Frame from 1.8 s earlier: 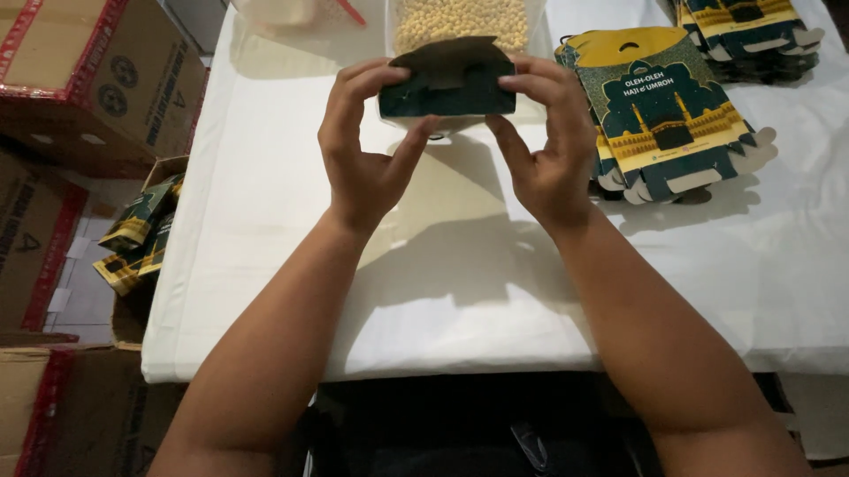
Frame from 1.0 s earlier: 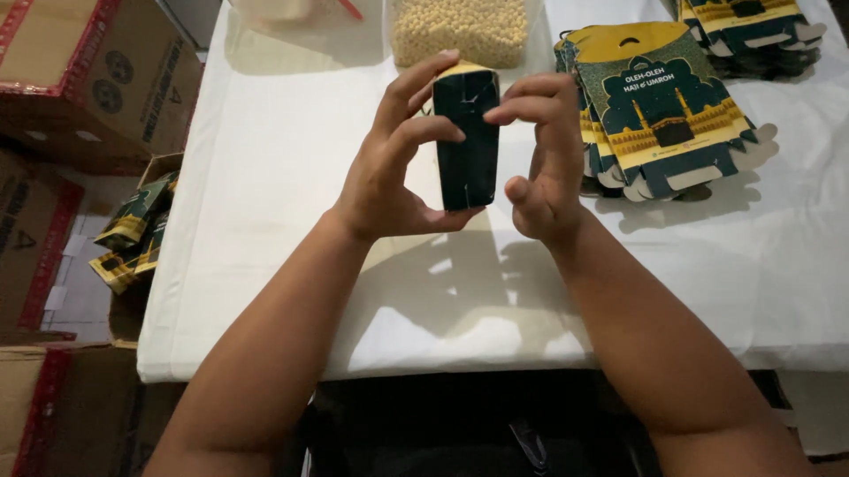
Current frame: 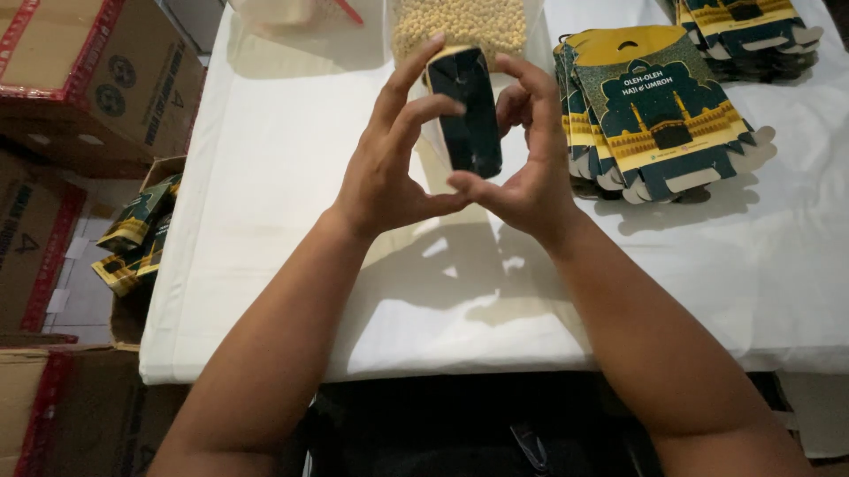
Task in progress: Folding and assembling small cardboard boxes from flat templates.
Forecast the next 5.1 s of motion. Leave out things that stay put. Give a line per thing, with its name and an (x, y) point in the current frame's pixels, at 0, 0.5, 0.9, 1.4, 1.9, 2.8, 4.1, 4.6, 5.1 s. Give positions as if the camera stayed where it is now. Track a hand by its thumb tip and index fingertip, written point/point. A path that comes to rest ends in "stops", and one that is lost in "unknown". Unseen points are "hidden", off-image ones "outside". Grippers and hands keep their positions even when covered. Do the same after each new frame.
green and yellow cardboard gift box: (466, 114) (459, 120) (459, 124) (460, 122) (463, 45) (450, 123) (436, 124) (439, 134) (440, 139)
left hand: (480, 173)/(458, 115) (448, 143)/(428, 94) (460, 157)/(430, 105) (436, 128)/(433, 76) (410, 95)/(392, 73) (476, 163)/(392, 37) (400, 103)/(405, 86) (430, 114)/(401, 131) (395, 91)/(392, 138)
right hand: (454, 175)/(500, 66) (479, 148)/(503, 80) (461, 145)/(483, 102) (465, 137)/(505, 83) (507, 98)/(564, 42) (543, 96)/(531, 91) (473, 127)/(498, 91) (442, 150)/(456, 103) (497, 102)/(493, 101)

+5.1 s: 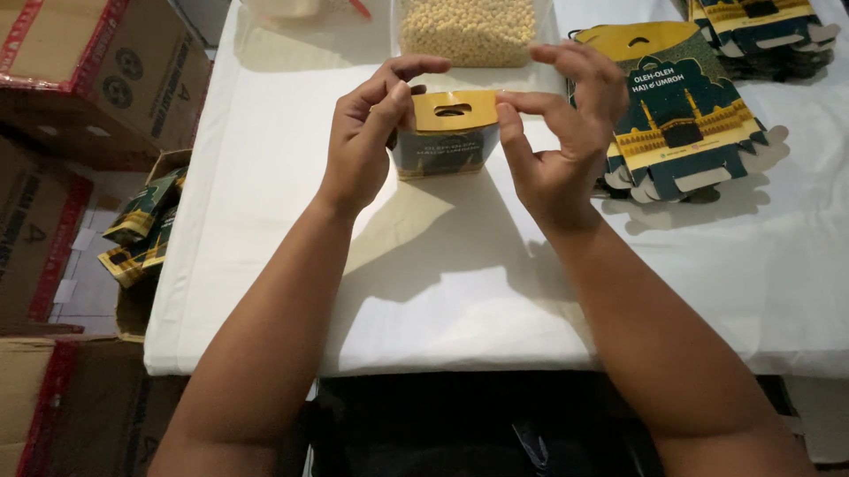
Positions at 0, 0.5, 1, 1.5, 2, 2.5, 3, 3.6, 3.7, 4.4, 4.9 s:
green and yellow cardboard gift box: (447, 135) (456, 122) (358, 114) outside (143, 277) hidden hidden hidden hidden hidden hidden
green and yellow cardboard gift box: (670, 105) (670, 105) (670, 105) (670, 105) (670, 105) (670, 105) (680, 117) (640, 11) (517, 74) (454, 77) (444, 74)
left hand: (403, 86)/(400, 134) (449, 167)/(427, 90) (375, 169)/(328, 100) outside (110, 175)/(95, 169) (479, 145)/(462, 128) (462, 148)/(454, 128) (409, 91)/(444, 102) (359, 72)/(438, 111) (432, 115)/(404, 70) (462, 146)/(377, 32)
right hand: (507, 99)/(502, 98) (481, 130)/(484, 87) (434, 209)/(428, 168) (434, 192)/(428, 172) (437, 192)/(431, 171) (469, 172)/(473, 166) (624, 146)/(680, 108) outside (530, 67)/(547, 36) (489, 141)/(492, 83) (462, 156)/(522, 79)

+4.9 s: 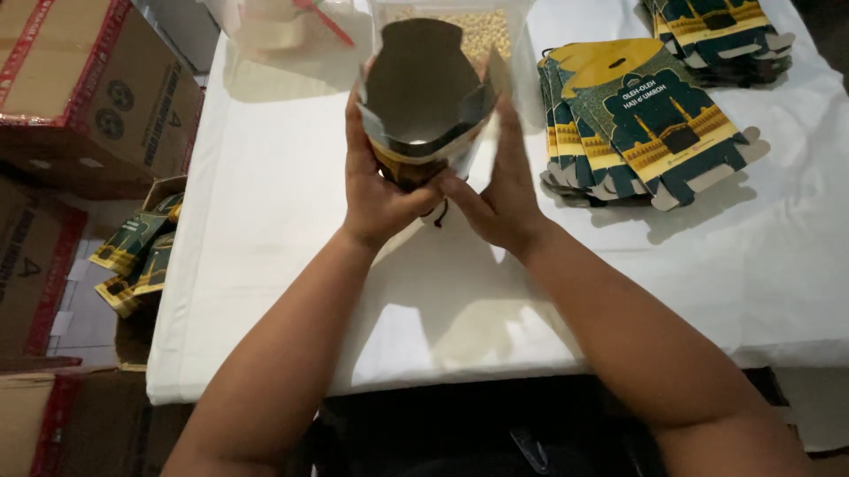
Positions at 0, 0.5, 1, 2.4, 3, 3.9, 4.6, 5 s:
green and yellow cardboard gift box: (424, 113) (450, 92) (390, 24) outside outside (472, 2) outside outside
left hand: (448, 169)/(363, 71) (445, 171)/(411, 122) (418, 146)/(411, 119) (455, 171)/(466, 143) (475, 182)/(450, 111) (474, 182)/(464, 136) (459, 172)/(452, 158) (459, 177)/(454, 158)
right hand: (449, 177)/(500, 104) (477, 148)/(461, 117) (495, 181)/(499, 110) (468, 165)/(485, 141) (463, 177)/(493, 131) (489, 155)/(478, 144) (479, 160)/(495, 155) (462, 167)/(446, 147)

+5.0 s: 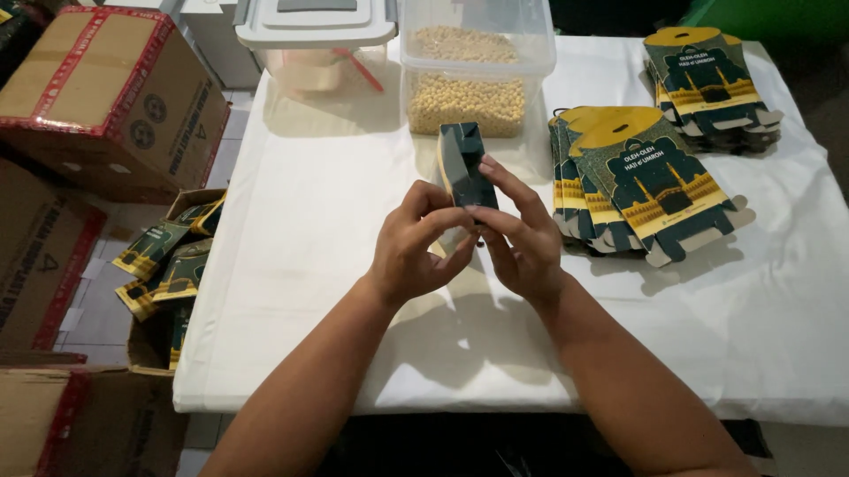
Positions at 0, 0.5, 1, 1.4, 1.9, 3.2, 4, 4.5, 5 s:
green and yellow cardboard gift box: (466, 172) (464, 172) (471, 190) (472, 189) (473, 192) (463, 202) (462, 171) (451, 185) (479, 214)
left hand: (476, 231)/(474, 217) (452, 200)/(432, 167) (442, 209)/(444, 187) (459, 219)/(469, 195) (484, 226)/(476, 200) (463, 223)/(472, 204) (447, 193)/(431, 166) (430, 189)/(394, 156) (492, 288)/(487, 211)
right hand: (482, 227)/(468, 209) (472, 258)/(505, 194) (500, 203)/(504, 195) (463, 215)/(484, 213) (480, 209)/(489, 218) (482, 208)/(486, 207) (496, 197)/(506, 168) (464, 226)/(488, 188) (524, 282)/(500, 197)

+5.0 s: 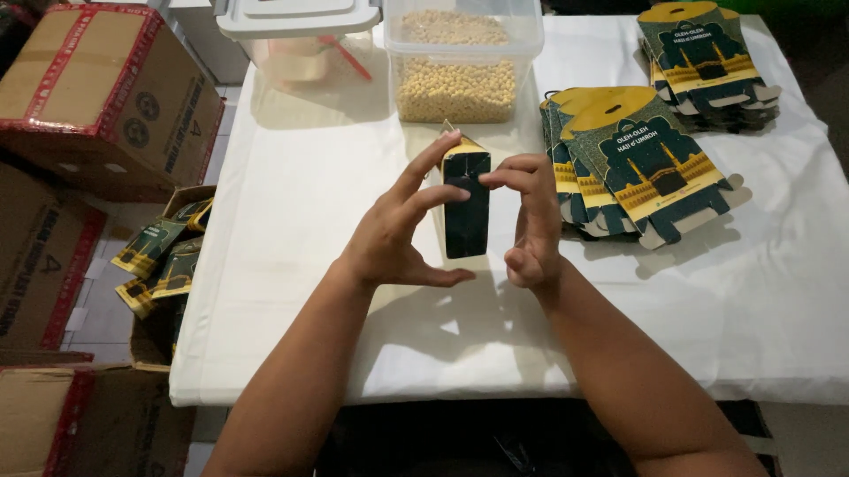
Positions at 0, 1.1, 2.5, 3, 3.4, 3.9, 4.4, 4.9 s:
green and yellow cardboard gift box: (464, 199) (461, 168) (444, 116) (446, 171) (439, 169) (463, 197) (444, 183) (445, 178)
left hand: (481, 274)/(471, 194) (470, 221)/(461, 152) (375, 145)/(381, 134) (459, 193)/(387, 117) (462, 203)/(401, 122) (478, 232)/(442, 148) (400, 178)/(400, 153) (404, 172)/(405, 156)
right hand: (509, 266)/(485, 181) (454, 233)/(512, 136) (482, 179)/(548, 123) (485, 178)/(504, 142) (521, 169)/(509, 144) (504, 230)/(485, 172) (476, 195)/(479, 182) (479, 190)/(507, 143)

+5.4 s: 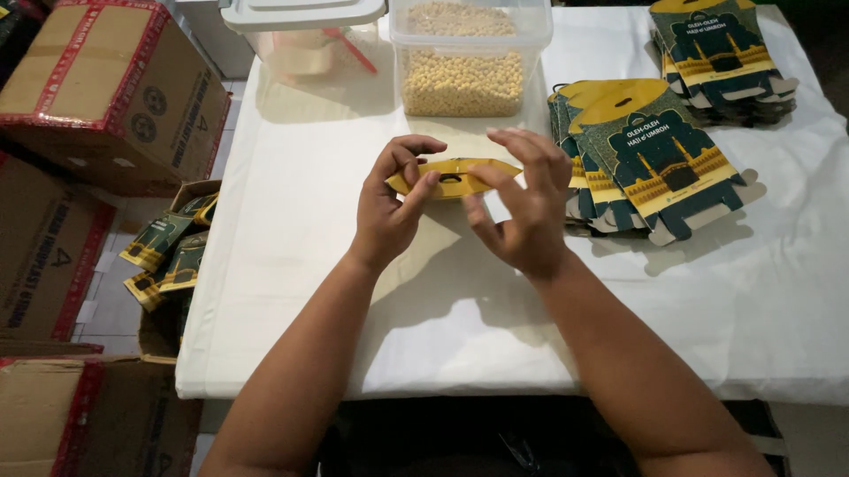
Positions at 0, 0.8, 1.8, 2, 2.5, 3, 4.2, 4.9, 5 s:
green and yellow cardboard gift box: (452, 182) (453, 176) (168, 285) hidden hidden hidden hidden hidden hidden
green and yellow cardboard gift box: (659, 154) (659, 154) (659, 154) (659, 154) (659, 154) (649, 153) (467, 145) (463, 158) (464, 160)
left hand: (438, 175)/(412, 186) (434, 170)/(403, 141) (127, 259)/(150, 256) (149, 223)/(151, 213) (475, 185)/(469, 151) (468, 201)/(465, 174) (471, 203)/(429, 123) (472, 209)/(400, 126) (459, 203)/(426, 157)
right hand: (463, 195)/(469, 173) (494, 176)/(495, 154) (440, 236)/(430, 207) (438, 240)/(429, 209) (517, 173)/(533, 154) (636, 180)/(649, 158) (496, 172)/(490, 115) (499, 174)/(493, 152) (492, 174)/(486, 148)

